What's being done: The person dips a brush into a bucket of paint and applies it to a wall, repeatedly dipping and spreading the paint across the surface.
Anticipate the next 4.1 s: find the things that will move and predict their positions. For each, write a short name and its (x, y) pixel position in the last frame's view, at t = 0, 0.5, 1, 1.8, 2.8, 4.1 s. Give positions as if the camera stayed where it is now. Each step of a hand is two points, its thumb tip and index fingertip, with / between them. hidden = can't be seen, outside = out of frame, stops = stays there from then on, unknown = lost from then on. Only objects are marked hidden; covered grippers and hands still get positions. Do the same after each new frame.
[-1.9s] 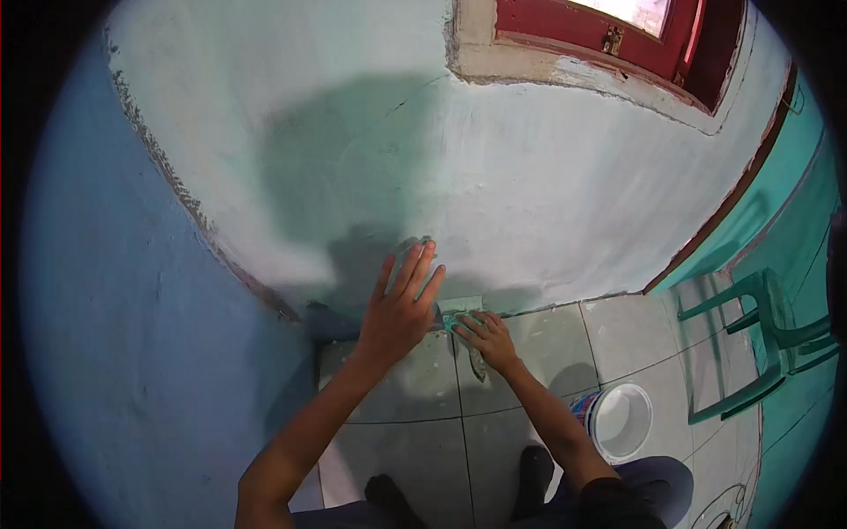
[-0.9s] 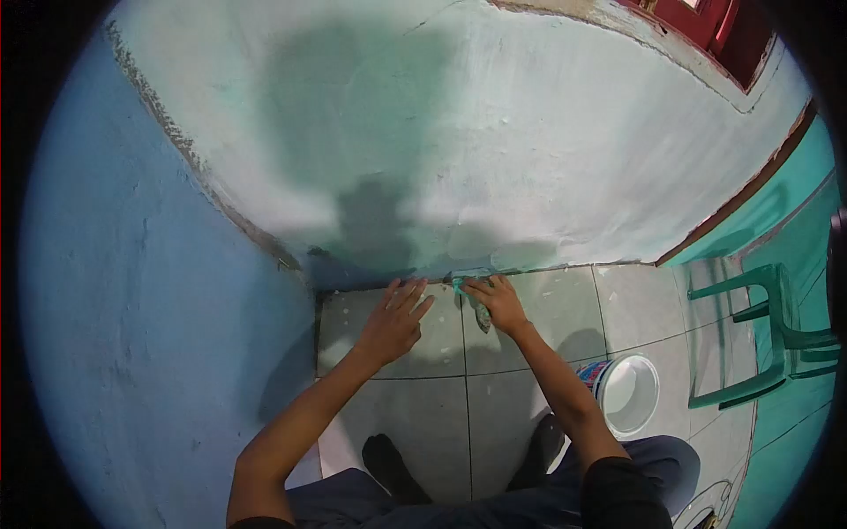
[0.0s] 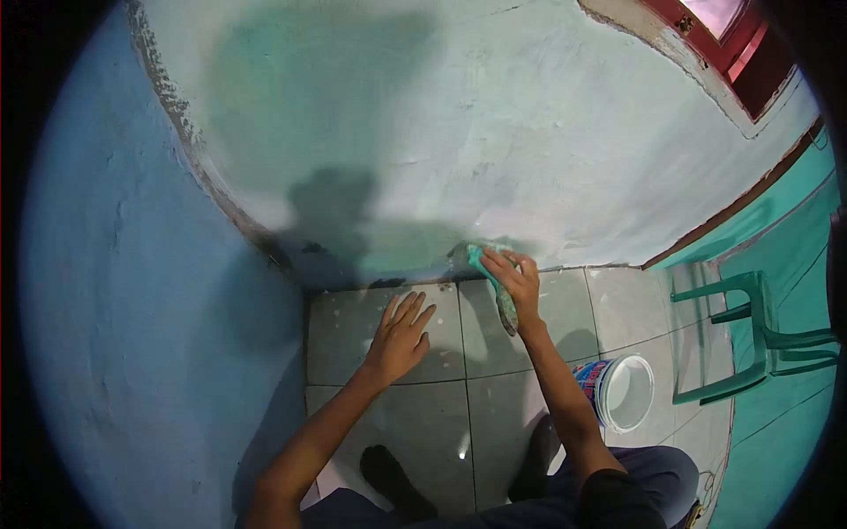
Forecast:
teal-handled paint brush: (492, 271) (465, 291) (510, 238) (498, 264) (487, 289) (523, 270)
left hand: (425, 332)/(431, 304) (421, 328)/(427, 300) (427, 320)/(433, 293) (443, 310)/(448, 280) (435, 317)/(438, 289) (455, 309)/(451, 278)
right hand: (493, 277)/(485, 253) (476, 300)/(456, 283) (511, 252)/(496, 229) (505, 272)/(490, 253) (498, 293)/(481, 276) (523, 279)/(517, 261)

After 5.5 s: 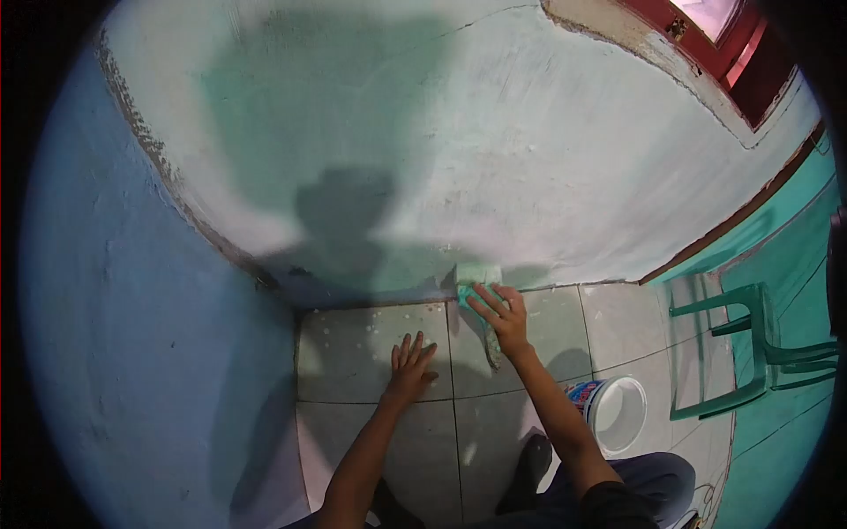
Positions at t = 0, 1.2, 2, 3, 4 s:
teal-handled paint brush: (479, 300) (472, 306) (470, 310) (432, 314) (427, 314)
left hand: (437, 372)/(434, 343) (436, 371)/(434, 341) (436, 370)/(434, 342) (404, 368)/(408, 346) (406, 369)/(409, 347)
right hand: (485, 309)/(474, 293) (478, 315)/(465, 296) (476, 316)/(464, 297) (436, 323)/(422, 305) (435, 321)/(422, 300)

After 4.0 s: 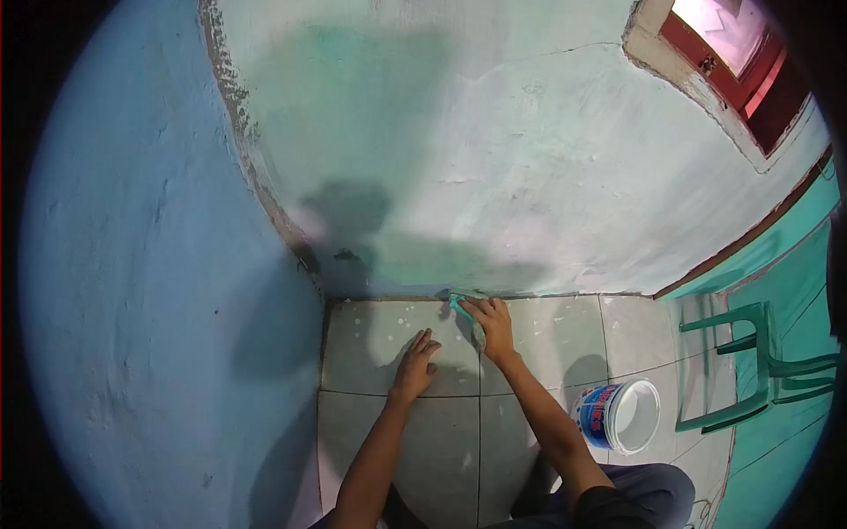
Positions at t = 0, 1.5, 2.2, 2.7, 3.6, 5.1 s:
teal-handled paint brush: (466, 308) (470, 311) (467, 314) (463, 315) (555, 269) (538, 300)
left hand: (434, 364)/(439, 342) (457, 312)/(460, 302) (452, 314)/(454, 306) (454, 318)/(452, 307) (530, 269)/(539, 255) (524, 299)/(525, 288)
right hand: (472, 316)/(462, 294) (478, 316)/(470, 300) (473, 320)/(460, 302) (473, 318)/(459, 299) (556, 275)/(555, 253) (544, 299)/(537, 281)

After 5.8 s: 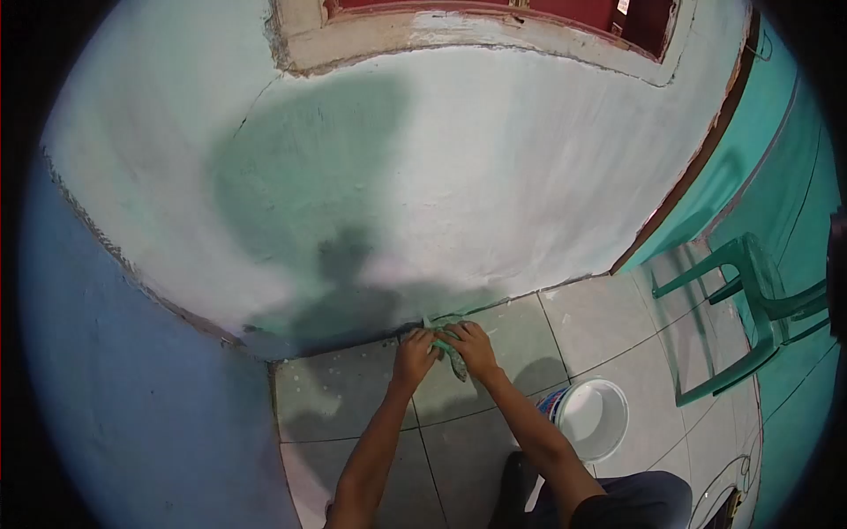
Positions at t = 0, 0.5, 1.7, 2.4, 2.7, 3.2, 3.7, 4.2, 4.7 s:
teal-handled paint brush: (447, 341) (500, 288) (505, 319) (538, 278) (507, 312) (533, 281) (503, 324) (518, 366) (595, 431)
left hand: (435, 346)/(432, 334) (483, 293)/(482, 287) (491, 325)/(491, 319) (522, 285)/(525, 281) (494, 320)/(493, 312) (514, 289)/(517, 284) (488, 328)/(487, 318) (495, 364)/(501, 352) (574, 428)/(585, 419)
right hand: (451, 342)/(437, 328) (506, 293)/(493, 270) (510, 317)/(494, 306) (541, 282)/(528, 269) (513, 310)/(496, 300) (535, 283)/(522, 268) (515, 322)/(492, 311) (532, 385)/(509, 363) (595, 455)/(600, 430)

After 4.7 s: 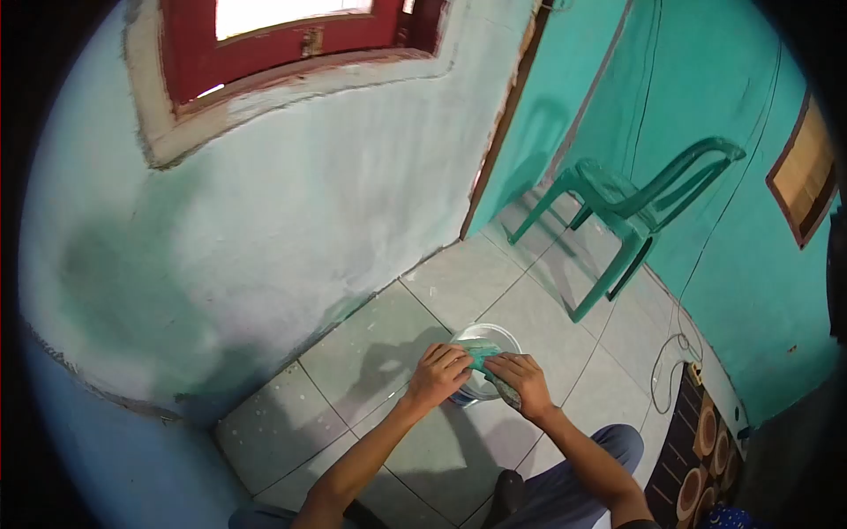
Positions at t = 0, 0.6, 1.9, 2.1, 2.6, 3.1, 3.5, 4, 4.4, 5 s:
teal-handled paint brush: (484, 362) (502, 360) (487, 368) (488, 366) (499, 368) (502, 384) stops
left hand: (466, 368)/(469, 356) (469, 380)/(460, 349) (467, 384)/(452, 349) stops
right hand: (496, 381)/(486, 359) (509, 375)/(502, 356) (500, 382)/(491, 363) (500, 381)/(490, 362) (507, 388)/(495, 369) (507, 403)/(497, 386) (506, 403)/(495, 381) stops

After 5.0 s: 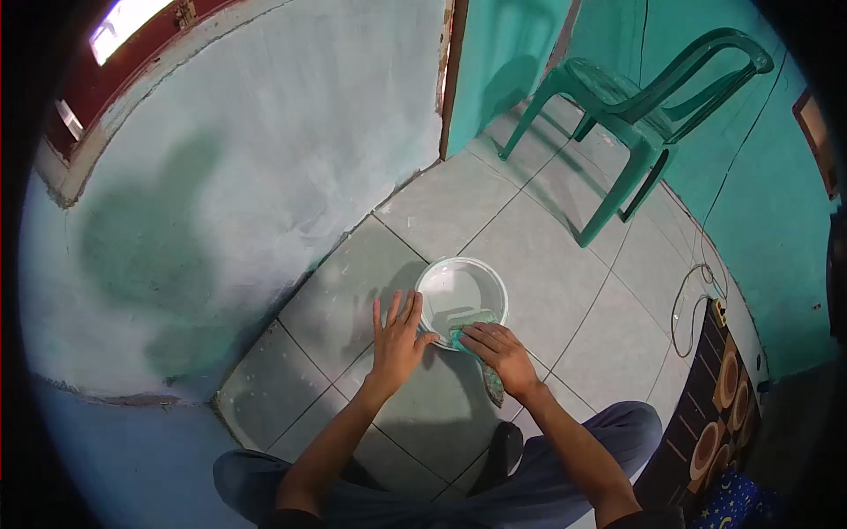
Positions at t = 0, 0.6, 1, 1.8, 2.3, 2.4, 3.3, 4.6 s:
teal-handled paint brush: (475, 339) (475, 341) (474, 340) (475, 338) (464, 333) (444, 325) (269, 353) (251, 358)
right hand: (481, 356)/(462, 333) (480, 358)/(462, 334) (479, 357)/(460, 334) (479, 357)/(459, 334) (468, 348)/(449, 325) (451, 341)/(430, 321) (283, 350)/(257, 348) (261, 359)/(240, 355)

